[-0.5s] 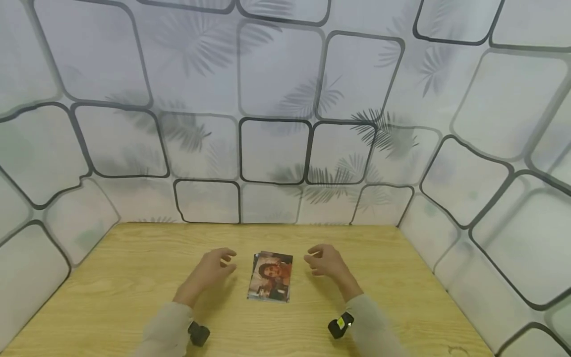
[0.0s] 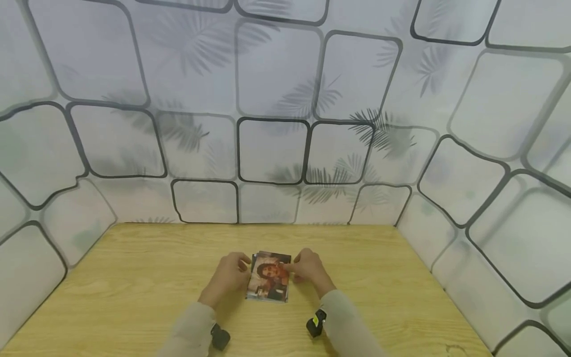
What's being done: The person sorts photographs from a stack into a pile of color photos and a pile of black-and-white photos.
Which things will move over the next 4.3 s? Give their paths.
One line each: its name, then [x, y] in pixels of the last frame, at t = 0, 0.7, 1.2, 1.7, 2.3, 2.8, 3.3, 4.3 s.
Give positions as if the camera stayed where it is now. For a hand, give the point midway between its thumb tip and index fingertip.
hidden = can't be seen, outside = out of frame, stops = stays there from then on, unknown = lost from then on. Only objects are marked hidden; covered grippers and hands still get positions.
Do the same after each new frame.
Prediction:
reddish color portrait photo: [269, 277] [270, 275] [272, 273] [276, 267] [307, 262] [328, 268] [332, 271] [335, 272]
left hand: [250, 268] [254, 277] [258, 274] [262, 268] [291, 266] [310, 268] stops
right hand: [290, 266] [289, 275] [289, 271] [293, 265] [323, 257] [343, 264] [349, 271] [350, 265]

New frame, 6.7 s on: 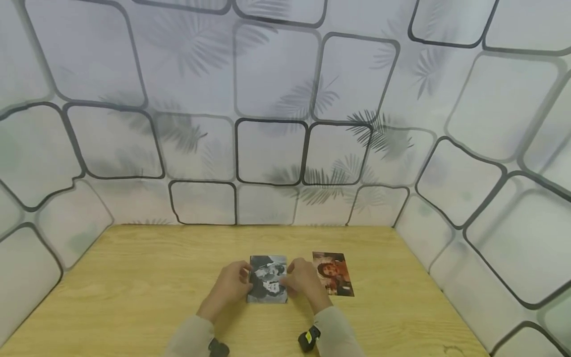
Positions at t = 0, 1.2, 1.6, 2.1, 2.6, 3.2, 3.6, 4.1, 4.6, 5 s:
black-and-white photo of two faces: [268, 279] [267, 278] [266, 279] [267, 278] [267, 280] [267, 279] [267, 279] [270, 281] [266, 277] [254, 271]
left hand: [251, 278] [250, 278] [250, 279] [251, 279] [251, 279] [252, 280] [252, 281] [252, 280] [250, 275] [239, 269]
right hand: [285, 276] [284, 276] [284, 277] [284, 277] [282, 277] [283, 277] [283, 277] [286, 278] [280, 276] [269, 271]

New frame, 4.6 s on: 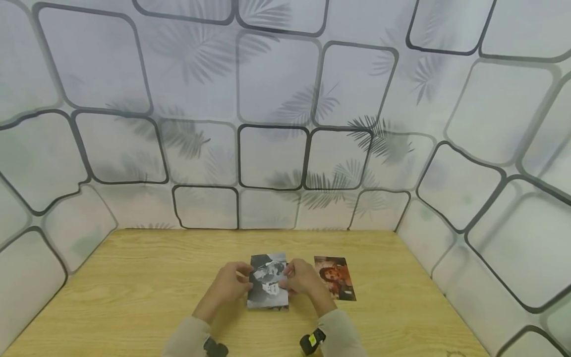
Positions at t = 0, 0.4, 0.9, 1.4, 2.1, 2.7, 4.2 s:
black-and-white photo of two faces: [268, 281] [256, 274] [236, 268] [213, 267] [201, 272] [198, 274] [197, 276]
left hand: [252, 279] [242, 272] [222, 266] [198, 266] [185, 270] [182, 272] [236, 271]
right hand: [282, 279] [271, 275] [252, 270] [230, 269] [217, 272] [214, 273] [251, 265]

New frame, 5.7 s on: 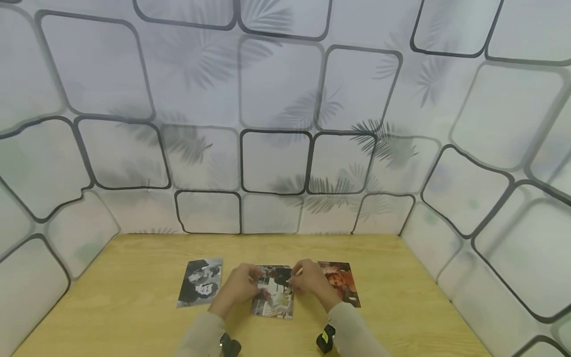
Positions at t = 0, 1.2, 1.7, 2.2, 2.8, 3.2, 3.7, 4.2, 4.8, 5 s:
color photo with white-clad figure: [274, 292] [275, 289] [276, 285] [284, 281] [306, 277] [324, 277] [339, 281] [340, 285] stops
left hand: [259, 283] [262, 280] [262, 277] [268, 275] [291, 271] [308, 269] [320, 274] [321, 277] [311, 274] [299, 273]
right hand: [289, 278] [287, 271] [288, 267] [294, 265] [317, 262] [334, 263] [349, 270] [348, 273] [325, 266] [314, 267]

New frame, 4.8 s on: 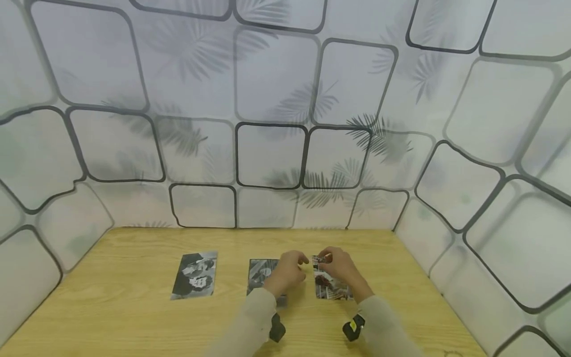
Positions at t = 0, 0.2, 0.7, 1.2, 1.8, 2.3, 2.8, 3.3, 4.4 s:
left hand: [305, 268] [293, 267] [266, 268] [252, 270] [250, 273] [250, 274] [253, 270] [253, 270] [245, 261]
right hand: [320, 260] [309, 262] [290, 265] [283, 268] [282, 272] [281, 272] [282, 273] [280, 272] [273, 266]

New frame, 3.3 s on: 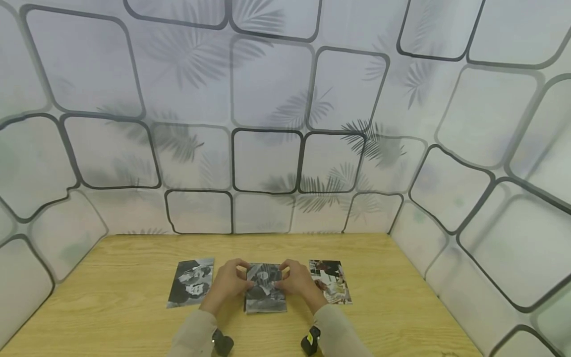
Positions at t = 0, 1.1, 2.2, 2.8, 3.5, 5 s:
dark gray black-and-white photo: [265, 287] [256, 275] [216, 274] [194, 278] [192, 283] [195, 282]
left hand: [251, 275] [242, 267] [203, 270] [184, 273] [181, 279] [234, 277]
right hand: [277, 277] [270, 271] [233, 270] [217, 278] [212, 281] [263, 275]

